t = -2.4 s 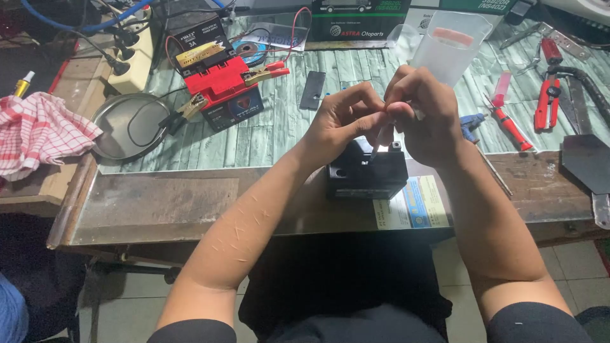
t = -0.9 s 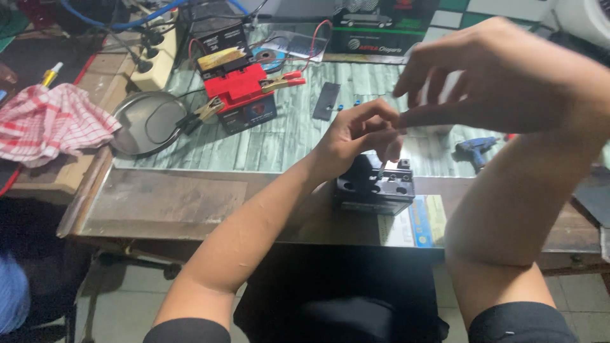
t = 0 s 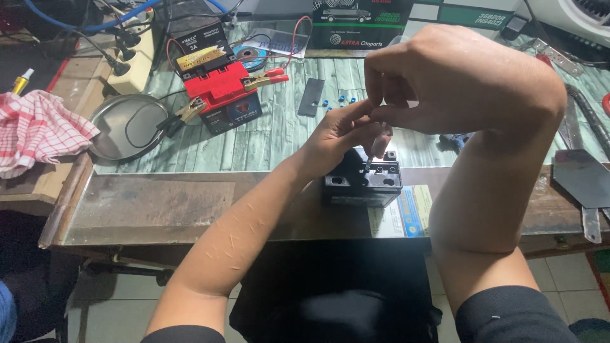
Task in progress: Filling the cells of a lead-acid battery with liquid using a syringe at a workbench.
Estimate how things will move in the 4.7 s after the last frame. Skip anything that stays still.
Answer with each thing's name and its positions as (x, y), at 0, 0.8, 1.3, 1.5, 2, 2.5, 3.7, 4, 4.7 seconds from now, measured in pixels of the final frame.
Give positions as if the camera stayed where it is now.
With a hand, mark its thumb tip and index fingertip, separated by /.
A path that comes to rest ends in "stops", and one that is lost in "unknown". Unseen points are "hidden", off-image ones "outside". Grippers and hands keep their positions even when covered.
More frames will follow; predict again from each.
thin clear syringe with white plunger: (378, 141) (380, 134) (383, 126) (384, 125) (384, 121) (383, 118) (385, 118) stops
left hand: (377, 126)/(396, 106) (379, 131)/(384, 131) (378, 129)/(382, 134) (378, 129)/(383, 133) (377, 128)/(382, 135) (373, 125)/(381, 132) (375, 128)/(384, 129) (378, 141)/(387, 119) (382, 144)/(388, 121)
right hand: (378, 114)/(394, 104) (389, 95)/(391, 75) (393, 88)/(391, 58) (387, 90)/(399, 56) (390, 71)/(413, 66) (388, 74)/(407, 50) (390, 94)/(392, 88) (399, 92)/(402, 65) (404, 91)/(405, 65)

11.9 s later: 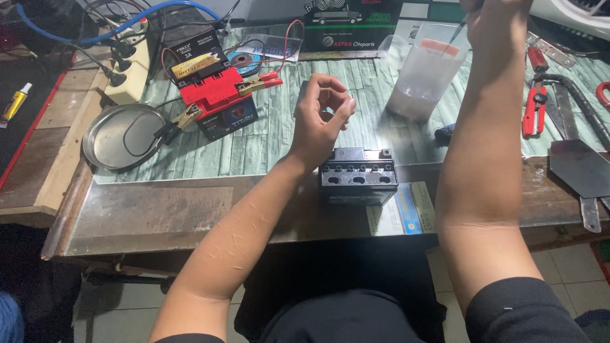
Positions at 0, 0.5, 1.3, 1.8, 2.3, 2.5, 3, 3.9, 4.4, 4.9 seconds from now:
thin clear syringe with white plunger: hidden hidden (413, 107) (377, 129) (366, 125) (369, 125) (370, 126) stops
left hand: (352, 99)/(341, 93) (352, 99)/(342, 93) (352, 105)/(347, 101) (359, 114)/(360, 124) (382, 130)/(368, 134) (379, 129)/(368, 139) (377, 126)/(365, 143) (381, 138)/(374, 144) (380, 137)/(364, 148) (381, 138)/(367, 148)

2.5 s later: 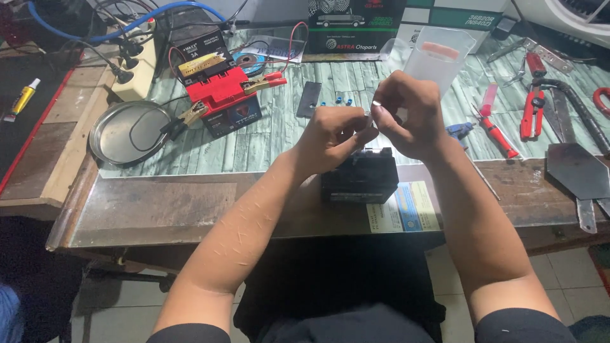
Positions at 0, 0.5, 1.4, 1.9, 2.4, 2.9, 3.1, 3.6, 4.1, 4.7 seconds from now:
thin clear syringe with white plunger: (368, 125) (369, 126) (373, 126) (372, 126) (374, 125) (375, 124) (376, 123) (379, 123) (378, 124) (270, 50)
left hand: (377, 129)/(367, 138) (376, 126)/(364, 142) (380, 137)/(373, 143) (379, 136)/(363, 146) (380, 136)/(366, 146) (381, 139)/(368, 148) (383, 137)/(372, 149) (383, 139)/(372, 150) (382, 141)/(372, 149) (292, 60)/(301, 54)
right hand: (373, 106)/(375, 107) (373, 105)/(377, 107) (382, 100)/(391, 103) (375, 105)/(387, 103) (382, 98)/(394, 101) (389, 95)/(397, 98) (388, 93)/(392, 98) (398, 91)/(403, 97) (402, 84)/(404, 94) (397, 88)/(382, 99)

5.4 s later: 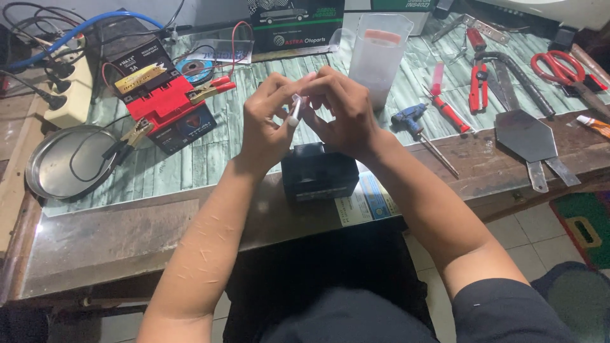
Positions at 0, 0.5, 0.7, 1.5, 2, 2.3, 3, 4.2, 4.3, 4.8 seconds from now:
thin clear syringe with white plunger: (296, 108) (445, 16) (465, 4) (433, 11) (426, 12) (422, 13) (419, 15) (333, 100) (327, 104) (317, 111)
left hand: (309, 99)/(314, 75) (309, 103)/(312, 95) (306, 101)/(311, 99) (309, 106)/(312, 104) (309, 106)/(312, 103) (309, 106)/(311, 104) (309, 107)/(312, 105) (286, 99)/(304, 110) (286, 99)/(304, 112) (289, 99)/(305, 116)
right hand: (296, 98)/(300, 95) (443, 13)/(464, 7) (475, 1)/outside (436, 7)/outside (431, 8)/outside (426, 11)/outside (420, 13)/outside (337, 79)/(347, 64) (332, 85)/(342, 68) (320, 99)/(330, 79)

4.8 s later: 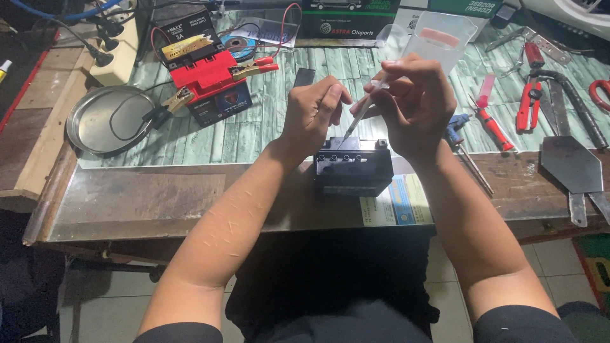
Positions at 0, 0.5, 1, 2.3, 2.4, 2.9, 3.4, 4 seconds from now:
thin clear syringe with white plunger: (367, 104) (354, 113) (344, 113) (334, 127) stops
left hand: (336, 87)/(348, 108) (362, 125)/(350, 121) (355, 116)/(351, 116) (336, 133)/(341, 120) (335, 132)/(341, 120) (338, 133)/(343, 121) (341, 137)/(341, 123) (339, 136)/(338, 116)
right hand: (372, 91)/(388, 72) (356, 98)/(358, 86) (349, 94)/(363, 98) (343, 101)/(339, 114) (343, 99)/(339, 114) (342, 99)/(342, 113) (343, 104)/(337, 124) (337, 100)/(336, 119)

